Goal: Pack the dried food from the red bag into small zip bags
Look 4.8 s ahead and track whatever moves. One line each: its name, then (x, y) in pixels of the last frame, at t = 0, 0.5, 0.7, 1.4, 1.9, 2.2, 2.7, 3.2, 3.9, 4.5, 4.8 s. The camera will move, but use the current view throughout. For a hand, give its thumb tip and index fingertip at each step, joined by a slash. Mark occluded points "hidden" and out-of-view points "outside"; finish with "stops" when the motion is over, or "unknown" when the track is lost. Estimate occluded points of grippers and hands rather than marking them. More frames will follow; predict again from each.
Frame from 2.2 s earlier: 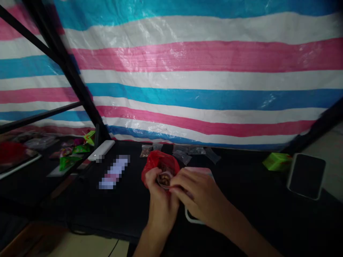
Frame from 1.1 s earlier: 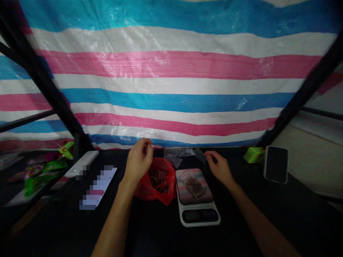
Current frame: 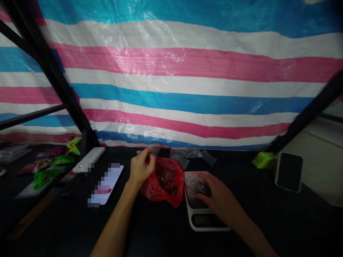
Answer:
small clear zip bag of dried food: (199, 187) (179, 180) (175, 181) (198, 189) (187, 161) (158, 163) (145, 157) (141, 162) (143, 160) (164, 164) (168, 170)
left hand: (152, 155)/(154, 153) (147, 153)/(150, 151) (147, 153)/(150, 151) (149, 154)/(152, 152) (175, 173)/(173, 156) (162, 155)/(164, 152) (149, 151)/(150, 150) (135, 153)/(141, 155) (138, 153)/(142, 153) (165, 169)/(168, 162) (177, 172)/(176, 167)
right hand: (199, 192)/(196, 177) (181, 181)/(171, 170) (176, 183)/(167, 171) (201, 185)/(199, 168) (188, 161)/(191, 156) (168, 170)/(163, 161) (166, 176)/(162, 174) (162, 181)/(155, 180) (160, 189)/(150, 188) (176, 171)/(174, 165) (178, 168)/(169, 163)

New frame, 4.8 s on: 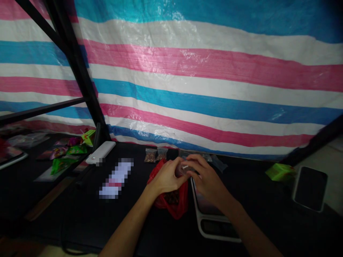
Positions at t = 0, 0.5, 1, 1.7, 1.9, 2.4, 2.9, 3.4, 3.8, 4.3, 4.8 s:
small clear zip bag of dried food: (180, 171) (168, 162) (165, 159) (165, 159) (165, 157) (165, 158) (165, 158) (166, 159) (173, 168) (166, 159) (180, 170)
small clear plastic scoop cup: (186, 169) (175, 192) (182, 180) (177, 179) (175, 182) (173, 187) (174, 178) (177, 172) (181, 165) (182, 167) hidden
left hand: (190, 174)/(188, 169) (175, 162)/(175, 160) (168, 161)/(167, 158) (168, 163)/(168, 159) (169, 161)/(167, 158) (169, 161)/(168, 158) (171, 158)/(167, 158) (173, 159)/(170, 157) (181, 170)/(179, 167) (173, 159)/(169, 158) (186, 174)/(180, 161)
right hand: (191, 170)/(181, 164) (182, 191)/(173, 185) (184, 183)/(179, 178) (178, 184)/(175, 177) (177, 185)/(172, 178) (178, 191)/(170, 187) (173, 182)/(173, 177) (177, 176)/(175, 169) (184, 168)/(176, 160) (182, 170)/(179, 161) (184, 175)/(181, 163)

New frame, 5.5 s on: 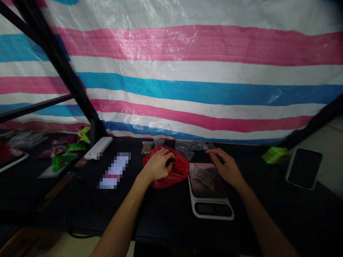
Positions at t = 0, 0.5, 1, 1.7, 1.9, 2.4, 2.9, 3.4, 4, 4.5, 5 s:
small clear zip bag of dried food: (204, 178) (204, 178) (205, 176) (174, 162) (174, 163) (174, 161) (178, 162) (185, 163) (204, 177) (204, 177) (206, 175)
left hand: (173, 163)/(176, 160) (171, 168)/(175, 162) (170, 154)/(171, 158) (160, 147)/(163, 149) (159, 147)/(163, 149) (160, 148)/(163, 149) (161, 147)/(164, 149) (160, 147)/(163, 149) (164, 150)/(167, 152) (168, 153)/(169, 156) (167, 152)/(169, 155)
right hand: (210, 155)/(205, 154) (211, 160)/(208, 159) (200, 181)/(196, 167) (177, 164)/(169, 153) (177, 163)/(168, 155) (177, 164)/(168, 156) (176, 163)/(170, 153) (182, 164)/(178, 155) (218, 154)/(215, 149) (214, 159)/(210, 159) (202, 174)/(198, 165)

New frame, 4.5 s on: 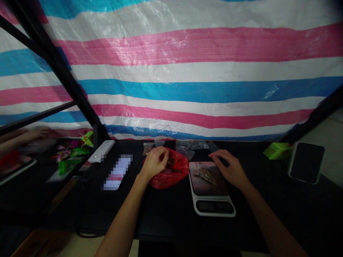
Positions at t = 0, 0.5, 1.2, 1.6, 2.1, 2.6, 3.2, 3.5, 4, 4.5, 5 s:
small clear zip bag of dried food: (205, 175) (206, 172) (179, 158) (172, 161) (203, 173) (209, 174) (208, 173) (208, 176) (208, 176) (209, 175) (190, 164)
left hand: (167, 152)/(169, 155) (167, 152)/(169, 155) (161, 149)/(164, 150) (159, 148)/(162, 149) (161, 149)/(164, 150) (161, 149)/(165, 151) (161, 149)/(164, 151) (162, 149)/(165, 151) (160, 149)/(163, 150) (163, 150)/(167, 151) (180, 161)/(180, 153)
right hand: (213, 156)/(209, 157) (202, 172)/(197, 163) (180, 161)/(171, 150) (176, 161)/(166, 151) (204, 174)/(196, 161) (208, 164)/(203, 158) (201, 160)/(198, 163) (190, 153)/(186, 153) (195, 164)/(191, 155) (199, 161)/(197, 163) (196, 154)/(196, 154)

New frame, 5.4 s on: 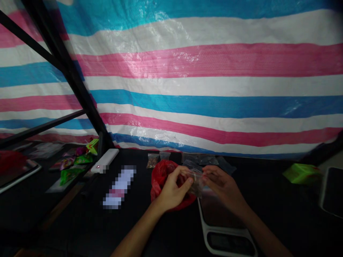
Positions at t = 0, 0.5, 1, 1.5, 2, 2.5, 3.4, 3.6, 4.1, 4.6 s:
small clear zip bag of dried food: (194, 183) (192, 186) (194, 188) (196, 188) (199, 188) (200, 186) (143, 158) (147, 160) (151, 161) (157, 163)
small clear zip bag of dried food: (165, 156) (165, 156) (165, 156) (165, 156) (165, 156) (165, 156) (165, 156) (165, 156) (168, 153) (175, 156)
left hand: (193, 178)/(192, 175) (192, 178)/(189, 177) (194, 180)/(192, 182) (193, 178)/(191, 181) (196, 181)/(194, 182) (196, 181)/(197, 182) (136, 151)/(138, 152) (150, 156)/(147, 154) (166, 153)/(162, 153) (177, 153)/(176, 151)
right hand: (203, 178)/(202, 171) (200, 178)/(199, 168) (200, 181)/(199, 174) (201, 179)/(202, 172) (202, 180)/(200, 174) (202, 182)/(199, 175) (212, 178)/(207, 173) (208, 180)/(203, 177) (210, 182)/(202, 180) (216, 176)/(207, 176)

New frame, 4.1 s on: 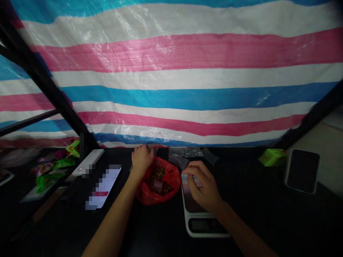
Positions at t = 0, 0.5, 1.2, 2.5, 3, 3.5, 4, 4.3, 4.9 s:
small clear zip bag of dried food: (154, 151) (159, 152) (177, 179) (194, 190) (190, 181) (184, 177) (185, 183) stops
left hand: (152, 151)/(148, 151) (161, 150)/(161, 148) (179, 176)/(184, 174) (160, 161)/(163, 161) (174, 172)/(177, 165) (181, 174)/(183, 175) (183, 175)/(184, 177) (182, 175)/(184, 177) (181, 174)/(181, 177)
right hand: (191, 175)/(183, 174) (196, 169)/(188, 169) (186, 172)/(185, 171) (196, 166)/(193, 168) (193, 170)/(194, 174) (188, 171)/(189, 161) (188, 174)/(189, 163) (186, 173)/(185, 164) (185, 174)/(183, 163)

